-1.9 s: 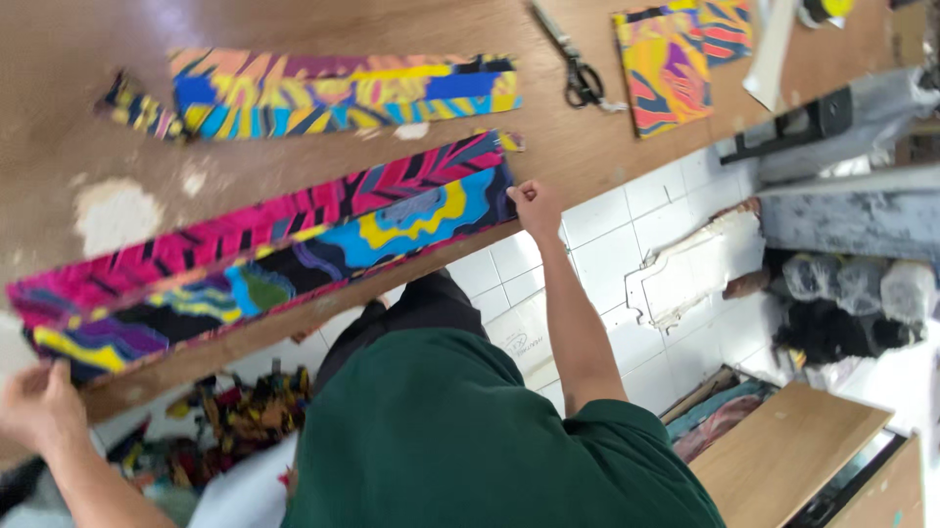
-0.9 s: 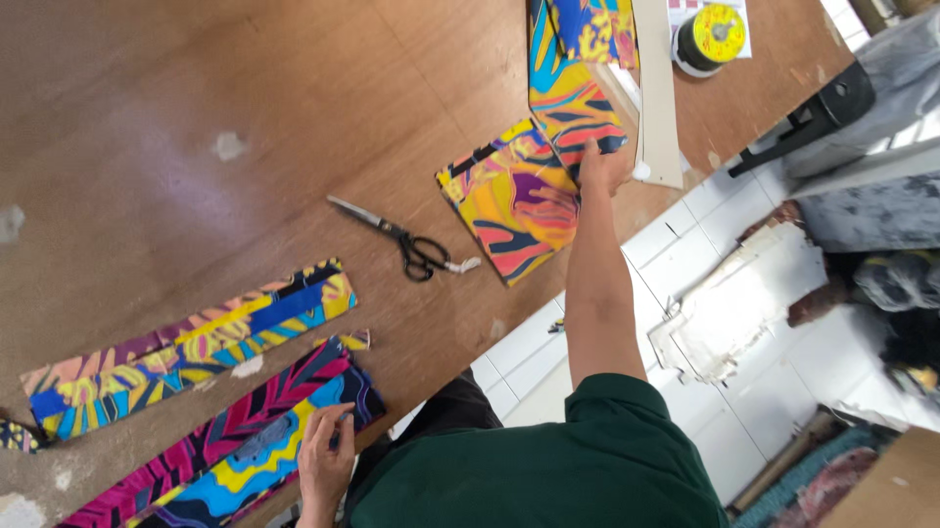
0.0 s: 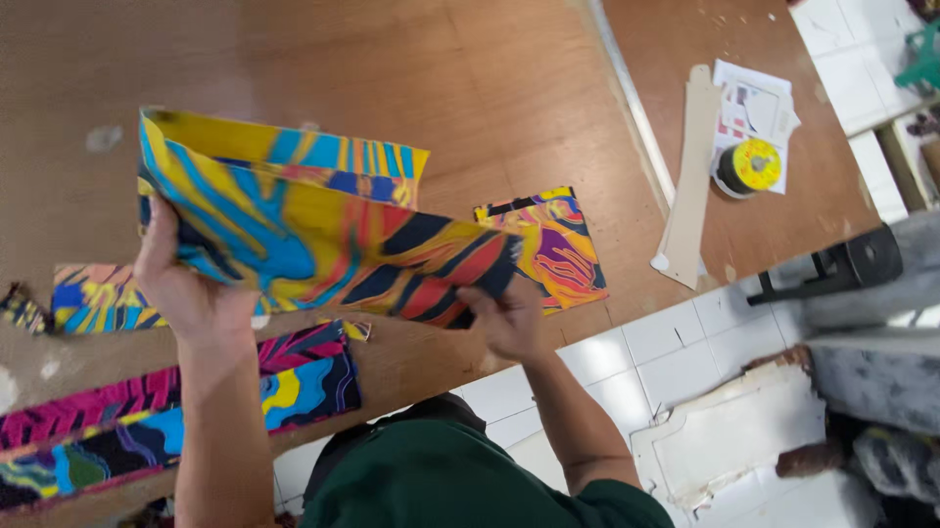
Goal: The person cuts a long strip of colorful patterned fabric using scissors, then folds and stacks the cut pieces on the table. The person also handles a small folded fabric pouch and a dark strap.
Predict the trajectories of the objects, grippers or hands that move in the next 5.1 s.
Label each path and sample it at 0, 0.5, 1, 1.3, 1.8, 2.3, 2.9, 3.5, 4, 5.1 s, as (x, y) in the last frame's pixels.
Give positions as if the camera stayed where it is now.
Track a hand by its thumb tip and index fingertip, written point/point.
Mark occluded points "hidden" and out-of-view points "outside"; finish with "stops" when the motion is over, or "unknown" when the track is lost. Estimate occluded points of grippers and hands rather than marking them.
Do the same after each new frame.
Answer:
blue and yellow coral-print fabric strip: (294, 227) outside outside outside outside (14, 409) (132, 365) (153, 327) (151, 324) (151, 332)
blue and yellow fabric offcut: (110, 305) (110, 305) (110, 305) (110, 305) (110, 305) (110, 305) (110, 305) (110, 305) (110, 305) (186, 213)
left hand: (152, 198)/(179, 158) outside outside outside outside outside outside outside (10, 362)/outside (225, 241)/(213, 215)
right hand: (468, 285)/(461, 269) (425, 229)/(421, 211) (330, 226)/(315, 190) (323, 120)/(332, 111) (339, 109)/(329, 99) (409, 288)/(415, 282) (400, 265)/(405, 264) (421, 253)/(433, 251) (413, 262)/(434, 258) (356, 212)/(362, 183)

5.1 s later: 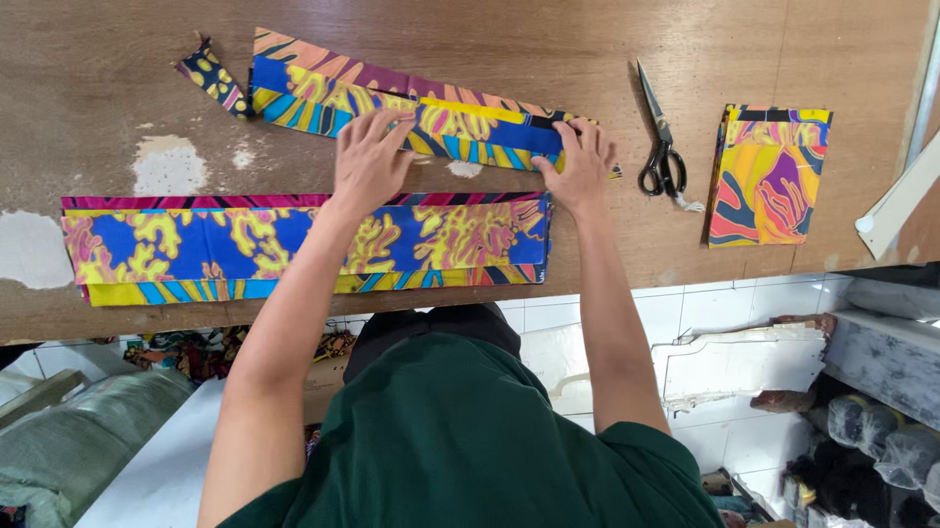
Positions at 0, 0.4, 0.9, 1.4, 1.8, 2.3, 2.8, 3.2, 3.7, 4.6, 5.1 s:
orange sunburst fabric piece: (404, 84) (404, 84) (404, 84) (404, 84) (441, 114) (461, 137) (423, 172) (406, 219) (424, 218) (415, 218) (391, 253)
blue and yellow fabric offcut: (433, 129) (458, 138) (452, 139) (478, 31) (578, 44) stops
black-handled scissors: (660, 139) (660, 139) (660, 139) (660, 139) (660, 139) (660, 139) (660, 139) (660, 139) (660, 139) (660, 139) (647, 170)
black yellow-dotted fabric scrap: (216, 81) (216, 81) (216, 81) (216, 81) (216, 81) (216, 81) (163, 116) (224, 224) (215, 231) (220, 242) (231, 288)
left hand: (404, 155)/(403, 123) (397, 137)/(408, 128) (353, 126)/(352, 124) outside (328, 110)/(278, 76) (478, 153)/(536, 152) (240, 133)/(232, 124) (252, 226)/(248, 223) (225, 227)/(228, 223) (219, 245)/(222, 233) (218, 296)/(227, 293)
right hand: (539, 161)/(561, 132) (552, 178)/(553, 165) (577, 164)/(567, 148) (629, 77)/(654, 54) (584, 145)/(599, 140) (572, 211)/(601, 167) (622, 217)/(638, 207) (561, 226)/(570, 227) (579, 224)/(594, 227) (623, 200)/(630, 205) (663, 171)/(681, 143)

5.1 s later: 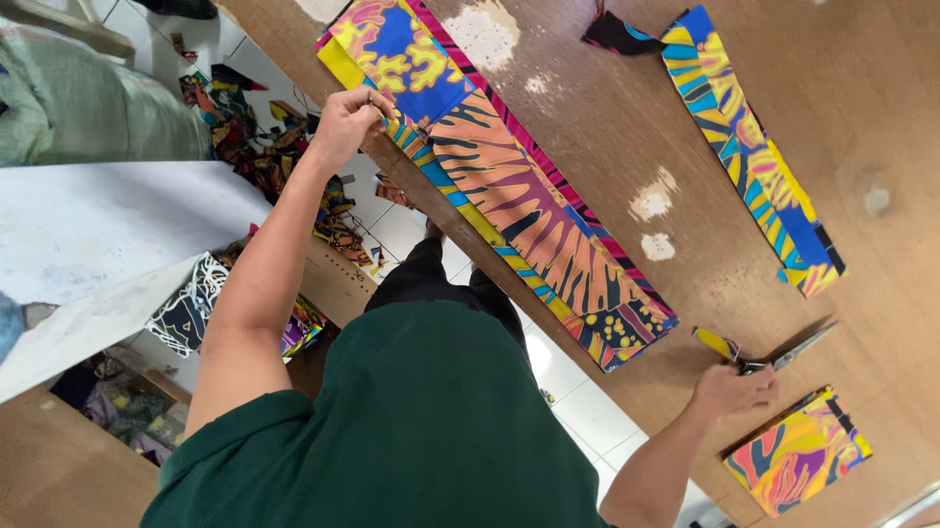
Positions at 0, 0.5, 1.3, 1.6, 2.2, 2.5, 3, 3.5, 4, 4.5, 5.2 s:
orange sunburst fabric piece: (536, 227) (529, 221) (512, 215) (539, 200) stops
blue and yellow fabric offcut: (749, 154) (749, 154) (749, 154) (749, 154) (749, 154) (749, 154) (749, 154) (628, 2) (397, 214) (290, 198) hidden
black-handled scissors: (771, 362) (746, 346) (403, 192) (427, 191) (741, 321) (805, 318) (832, 315) stops
small yellow fabric scrap: (714, 343) (714, 343) (714, 343) (714, 343) (714, 343) (714, 343) (714, 343) (714, 343) (716, 327) (718, 311) (317, 180)
black yellow-dotted fabric scrap: (379, 114) (377, 123) (371, 140) (367, 151) hidden hidden hidden hidden hidden hidden hidden
left hand: (374, 112)/(385, 119) (389, 127)/(384, 109) (373, 140)/(371, 121) (371, 155)/(369, 138) (472, 153)/(490, 117) (489, 168)/(502, 130) (494, 179)/(508, 149) (509, 209)/(505, 169) (379, 207)/(385, 198) (338, 202)/(328, 182) (349, 189)/(363, 189)
right hand: (740, 362)/(772, 358) (732, 350)/(751, 355) (440, 229)/(438, 252) (449, 245)/(459, 256) (688, 323)/(687, 346) (737, 299)/(745, 325) (793, 251)/(819, 276) (651, 74)/(633, 61) (712, 241)/(747, 229) (723, 318)/(727, 330) (466, 154)/(466, 142)

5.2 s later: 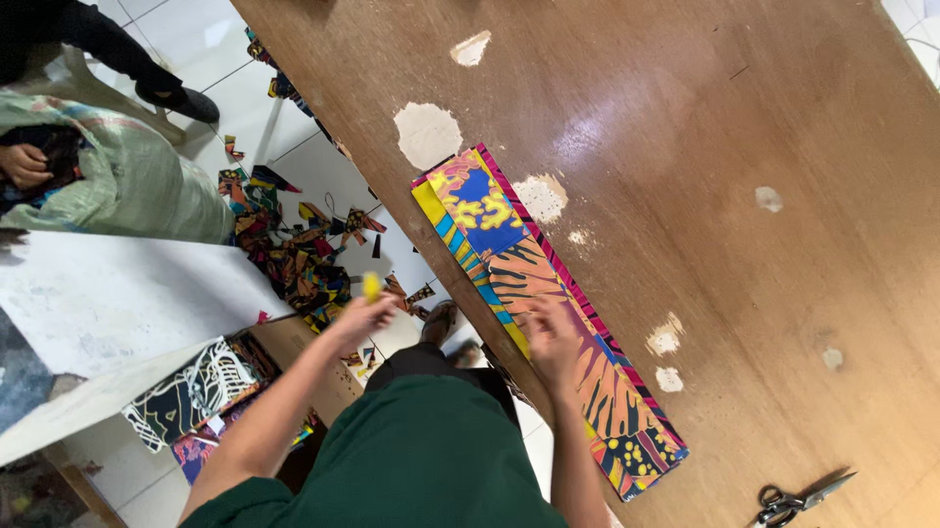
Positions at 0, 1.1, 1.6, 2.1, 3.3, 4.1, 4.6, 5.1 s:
folded yellow, peach and blue pointed fabric: hidden outside outside outside (701, 313) (695, 414) outside outside
left hand: (393, 298)/(402, 299) outside unknown
right hand: (528, 315)/(530, 304) (510, 129)/(534, 111) (503, 120)/(522, 96) (543, 114)/(583, 92) (693, 347)/(696, 359) (699, 455)/(697, 454) outside outside

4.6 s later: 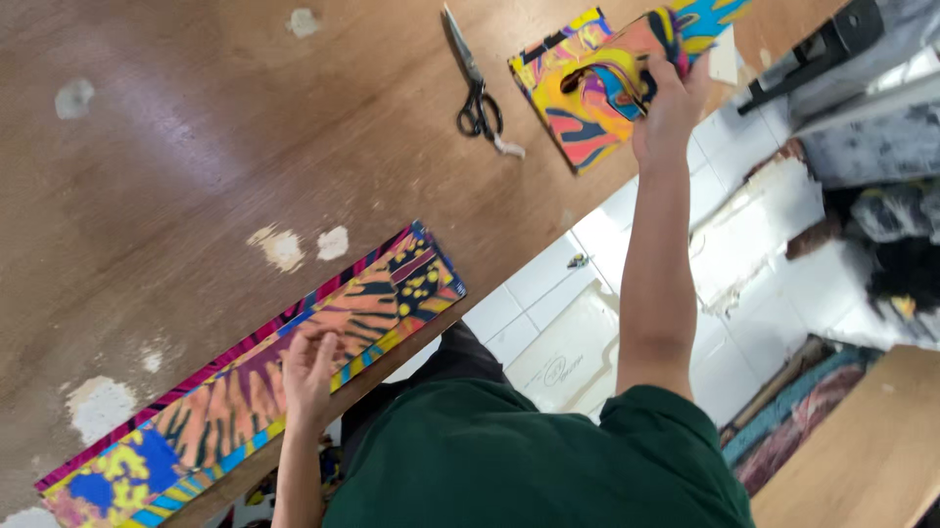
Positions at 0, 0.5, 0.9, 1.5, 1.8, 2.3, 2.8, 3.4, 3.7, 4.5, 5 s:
magenta and black patterned fabric strip: (242, 349) (242, 349) (248, 282) (382, 209) (322, 237) (303, 254) (340, 238) (327, 250) (309, 259) (286, 315) (310, 295)
blue and yellow coral-print fabric strip: (117, 484) (117, 484) (123, 402) (241, 338) (290, 307) (311, 300) (345, 286) (335, 301) (334, 304) (310, 353) (339, 331)
orange sunburst fabric piece: (301, 359) (301, 359) (318, 296) (437, 231) (381, 257) hidden hidden hidden hidden hidden hidden
folded yellow, orange and purple fabric: (566, 95) (566, 95) (566, 95) (566, 95) (566, 95) (566, 95) (566, 95) (566, 95) (566, 95) (585, 120) (610, 118)
folded yellow, peach and blue pointed fabric: (639, 70) (628, 99) (628, 99) (628, 99) (628, 99) (628, 99) (628, 99) (628, 99) (628, 99) (618, 97) (649, 87)
left hand: (329, 340)/(333, 336) (386, 324)/(384, 319) (386, 312)/(382, 307) (311, 336)/(311, 330) (255, 329)/(267, 322) (272, 323)/(251, 308) (249, 338)/(228, 328) (326, 291)/(346, 282) (329, 326)/(291, 309) (358, 334)/(332, 314) (424, 318)/(415, 306)
right hand: (653, 69)/(676, 37) (596, 181)/(618, 170) (443, 244)/(462, 207) (593, 161)/(605, 160) (428, 216)/(423, 195) (391, 239)/(393, 221) (442, 239)/(455, 226) (376, 294)/(383, 270) (466, 252)/(476, 236) (631, 136)/(685, 125) (643, 128)/(674, 110)

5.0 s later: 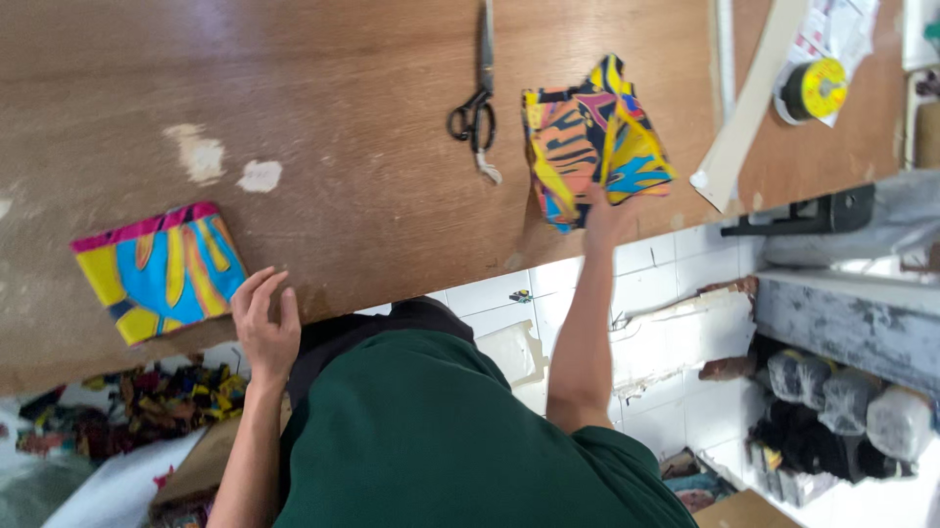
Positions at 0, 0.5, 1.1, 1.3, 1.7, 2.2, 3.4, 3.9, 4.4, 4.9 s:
magenta and black patterned fabric strip: (147, 227) (147, 227) (147, 227) (124, 211) (102, 186) (253, 133) hidden hidden hidden hidden
blue and yellow coral-print fabric strip: (162, 276) (162, 276) (162, 276) (140, 261) (113, 241) (268, 199) hidden hidden hidden hidden
folded yellow, orange and purple fabric: (566, 161) (457, 240) (386, 195) (370, 192) (328, 183) (247, 118) (341, 185) (313, 186) (337, 180) (264, 162)
folded yellow, peach and blue pointed fabric: (602, 144) (444, 159) (389, 198) (374, 194) (331, 185) (172, 168) (372, 147) (342, 145) (372, 131) (300, 116)
left hand: (288, 289)/(283, 273) (315, 293)/(316, 282) (188, 299)/(155, 289) (167, 278)/(97, 278) (162, 248)/(150, 229) (280, 222)/(272, 192) (329, 242)/(323, 230) (338, 229)/(306, 211) (330, 327)/(305, 312) (344, 437)/(356, 440)
right hand: (592, 183)/(629, 177) (468, 180)/(473, 135) (447, 206)/(458, 186) (441, 199)/(460, 179) (382, 204)/(396, 183) (350, 201)/(366, 170) (358, 203)/(369, 194) (336, 186)/(344, 132) (307, 189)/(291, 149) (410, 289)/(409, 286)

